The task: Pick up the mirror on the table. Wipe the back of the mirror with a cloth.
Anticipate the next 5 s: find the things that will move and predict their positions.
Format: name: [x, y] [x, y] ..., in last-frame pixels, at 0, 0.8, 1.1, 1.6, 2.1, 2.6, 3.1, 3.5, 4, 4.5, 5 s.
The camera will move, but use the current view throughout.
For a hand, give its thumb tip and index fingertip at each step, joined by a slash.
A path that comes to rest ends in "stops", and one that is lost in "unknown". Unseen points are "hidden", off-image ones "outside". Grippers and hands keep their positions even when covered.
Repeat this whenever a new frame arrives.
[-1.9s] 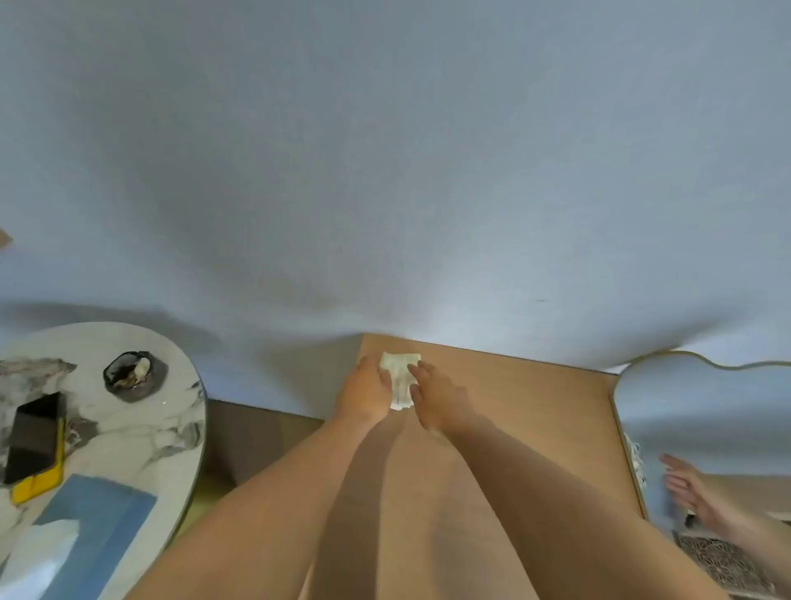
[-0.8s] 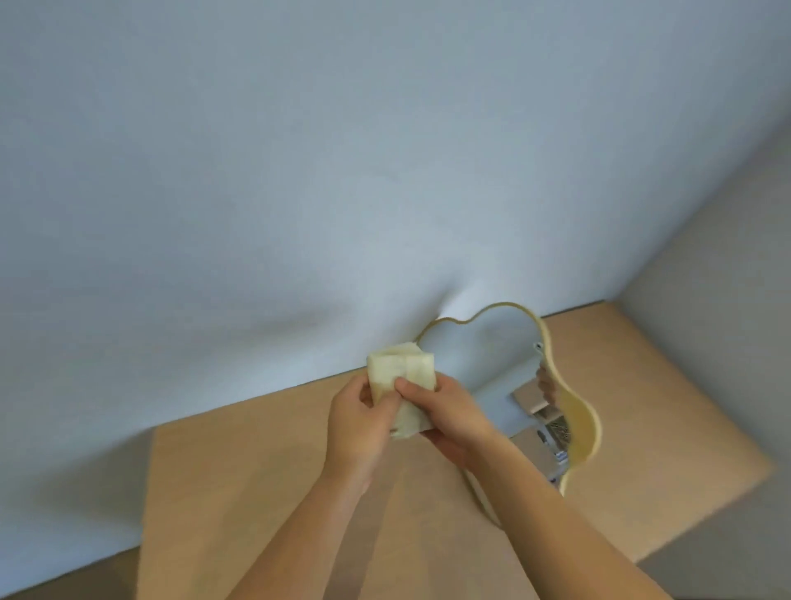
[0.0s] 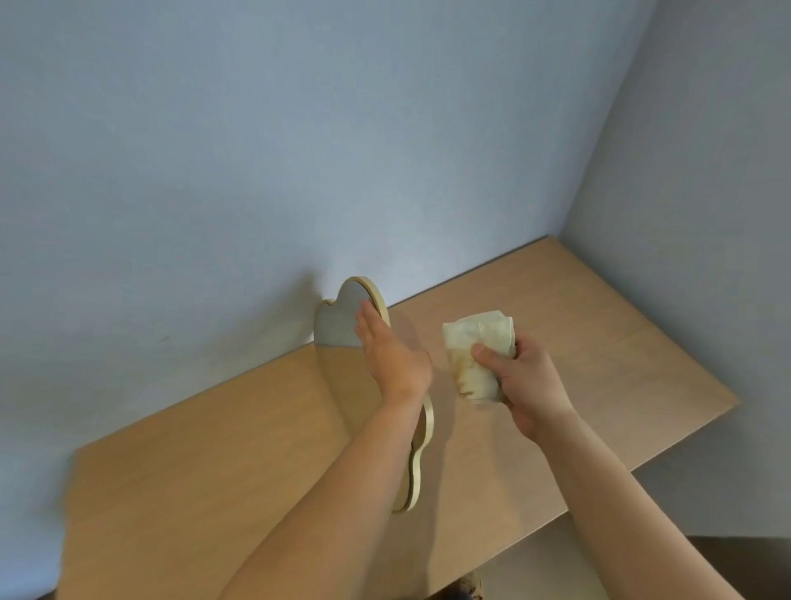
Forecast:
folded cream cloth: [478, 356] [256, 489] [265, 502] [368, 477] [326, 478] [244, 490] [314, 440] [192, 440] [235, 378] [275, 381] [231, 372]
cloud-shaped wooden mirror: [371, 390] [291, 426] [284, 436] [279, 437] [279, 446] [284, 438] [293, 452] [294, 458] [299, 467] [298, 465] [296, 471]
left hand: [403, 360]/[361, 303] [237, 445]/[203, 394] [217, 479]/[188, 427] [209, 480]/[183, 430] [215, 482]/[187, 436] [175, 463]/[187, 436] [193, 464]/[187, 437] [194, 468]/[188, 438] [194, 467]/[189, 439] [208, 478]/[187, 440] [205, 480]/[187, 442]
right hand: [476, 350]/[476, 337] [237, 483]/[254, 456] [257, 498]/[272, 489] [351, 478]/[374, 455] [317, 471]/[333, 474] [235, 488]/[245, 481] [299, 436]/[319, 422] [185, 436]/[205, 431] [221, 371]/[243, 357] [264, 370]/[282, 368] [219, 363]/[237, 360]

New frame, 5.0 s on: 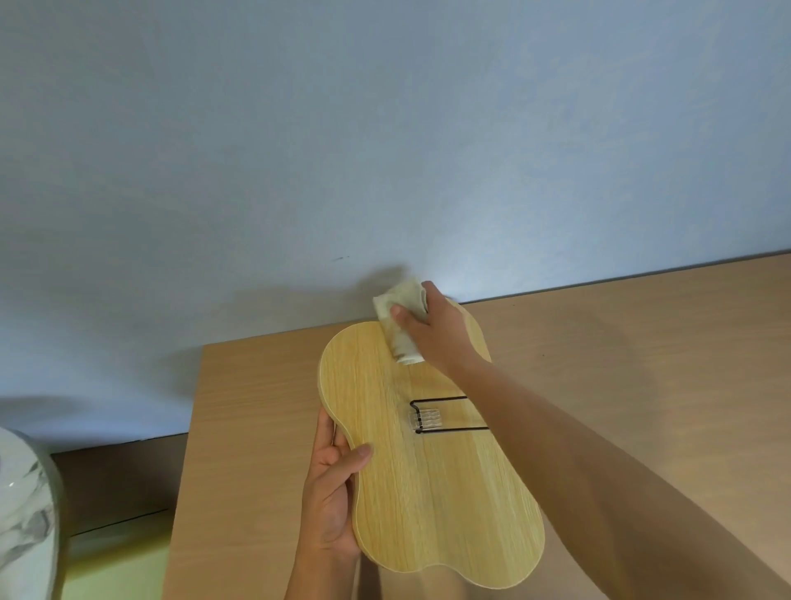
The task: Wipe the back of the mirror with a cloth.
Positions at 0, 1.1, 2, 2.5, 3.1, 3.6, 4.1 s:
folded cream cloth: [402, 318] [485, 356] [526, 359] [483, 408] [432, 412] [516, 400] [486, 410]
right hand: [394, 305]/[406, 305] [485, 342]/[498, 353] [521, 348]/[537, 347] [481, 392]/[488, 406] [430, 397]/[443, 403] [511, 387]/[526, 381] [486, 390]/[491, 401]

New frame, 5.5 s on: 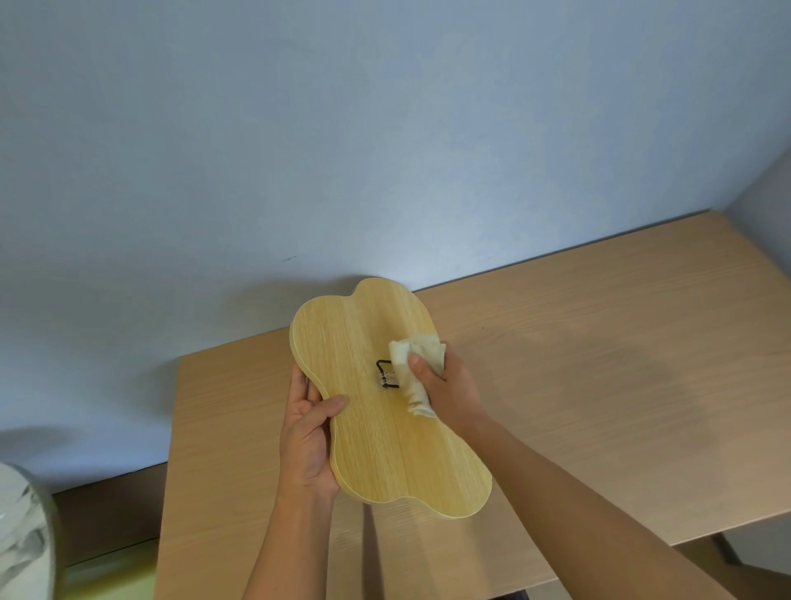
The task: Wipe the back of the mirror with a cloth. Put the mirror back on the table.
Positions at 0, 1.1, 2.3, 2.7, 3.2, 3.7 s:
folded cream cloth: [417, 371] [463, 363] [589, 377] [619, 329] [526, 284] [270, 371]
cloud-shaped wooden mirror: [389, 396] [421, 386] [509, 353] [530, 360] [524, 379] [524, 379]
left hand: [350, 398]/[321, 346] [411, 370]/[373, 303] [560, 320]/[533, 248] [580, 304]/[554, 249] [493, 274]/[511, 269] [239, 367]/[247, 365]
right hand: [412, 354]/[416, 356] [444, 381]/[426, 337] [543, 329]/[542, 317] [590, 301]/[586, 266] [528, 252]/[555, 181] [278, 351]/[276, 351]

